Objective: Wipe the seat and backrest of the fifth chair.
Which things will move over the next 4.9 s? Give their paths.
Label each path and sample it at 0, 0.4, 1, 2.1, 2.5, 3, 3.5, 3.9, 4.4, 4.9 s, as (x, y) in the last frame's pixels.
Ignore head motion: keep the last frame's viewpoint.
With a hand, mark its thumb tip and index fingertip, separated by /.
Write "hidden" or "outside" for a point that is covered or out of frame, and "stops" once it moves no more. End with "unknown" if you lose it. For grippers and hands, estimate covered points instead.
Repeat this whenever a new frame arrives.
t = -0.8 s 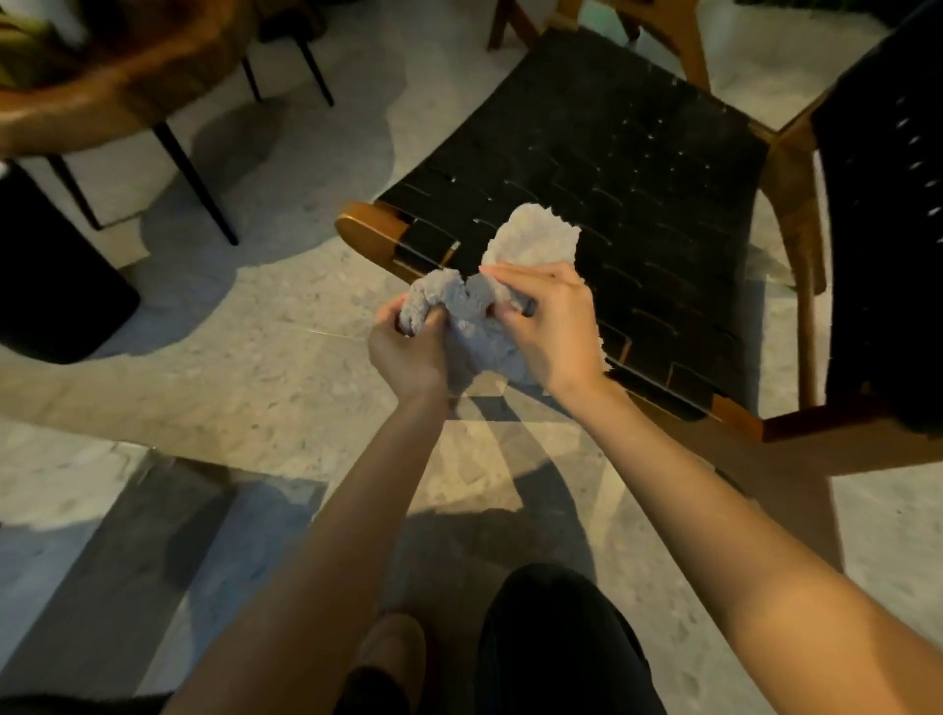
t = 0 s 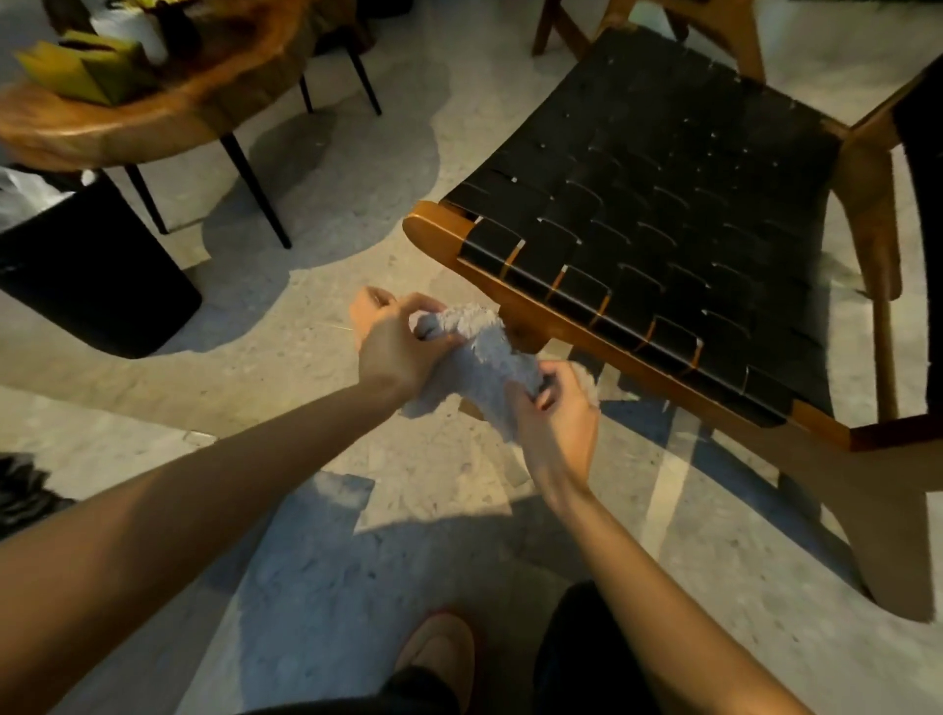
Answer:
gray textured cloth: (483, 366) (512, 347) (507, 348) (489, 379) (542, 394) (602, 423) (599, 387) (644, 411) (812, 523) (784, 523)
left hand: (458, 320)/(443, 305) (483, 320)/(470, 293) (496, 341)/(502, 354) (480, 384)/(478, 393) (535, 378)/(524, 381) (566, 409)/(562, 422) (583, 372)/(591, 353) (642, 413)/(641, 382) (798, 522)/(794, 483) (736, 511)/(738, 498)
right hand: (513, 372)/(524, 363) (554, 361)/(569, 349) (522, 346)/(538, 340) (499, 384)/(506, 376) (563, 382)/(564, 369) (635, 423)/(633, 417) (608, 403)/(603, 383) (669, 434)/(652, 410) (829, 538)/(804, 505) (828, 549)/(847, 533)

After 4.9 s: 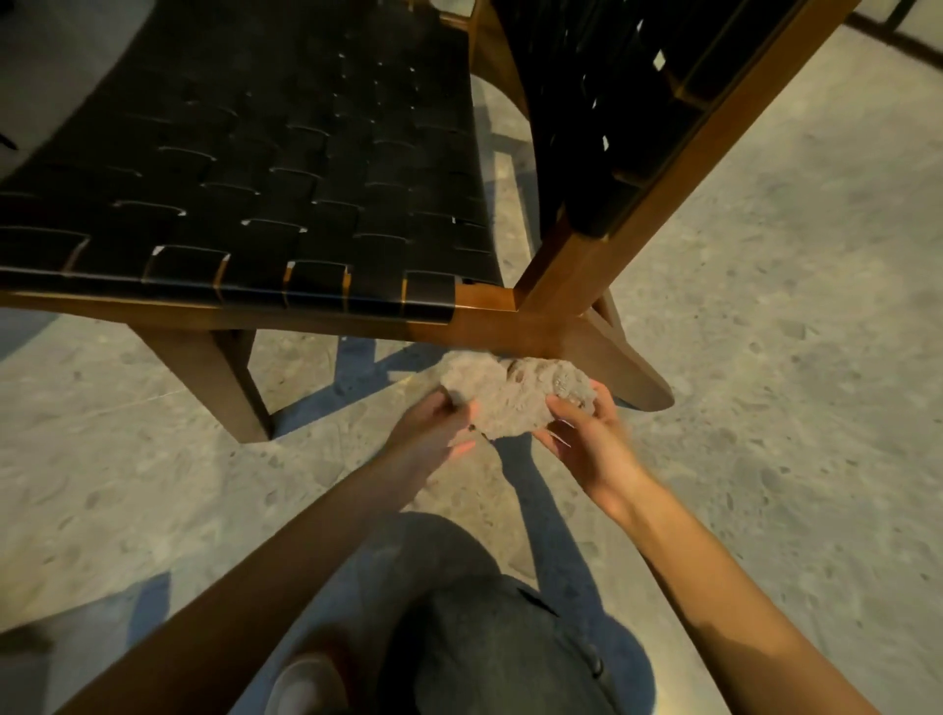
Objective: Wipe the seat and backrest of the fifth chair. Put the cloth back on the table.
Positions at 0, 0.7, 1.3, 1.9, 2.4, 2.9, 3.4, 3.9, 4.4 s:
gray textured cloth: (513, 392) (396, 445) outside hidden hidden hidden outside outside outside
left hand: (475, 404)/(477, 390) (371, 432)/(373, 405) outside unknown
right hand: (546, 396)/(555, 374) (380, 436)/(374, 390) (43, 74)/(108, 67) unknown

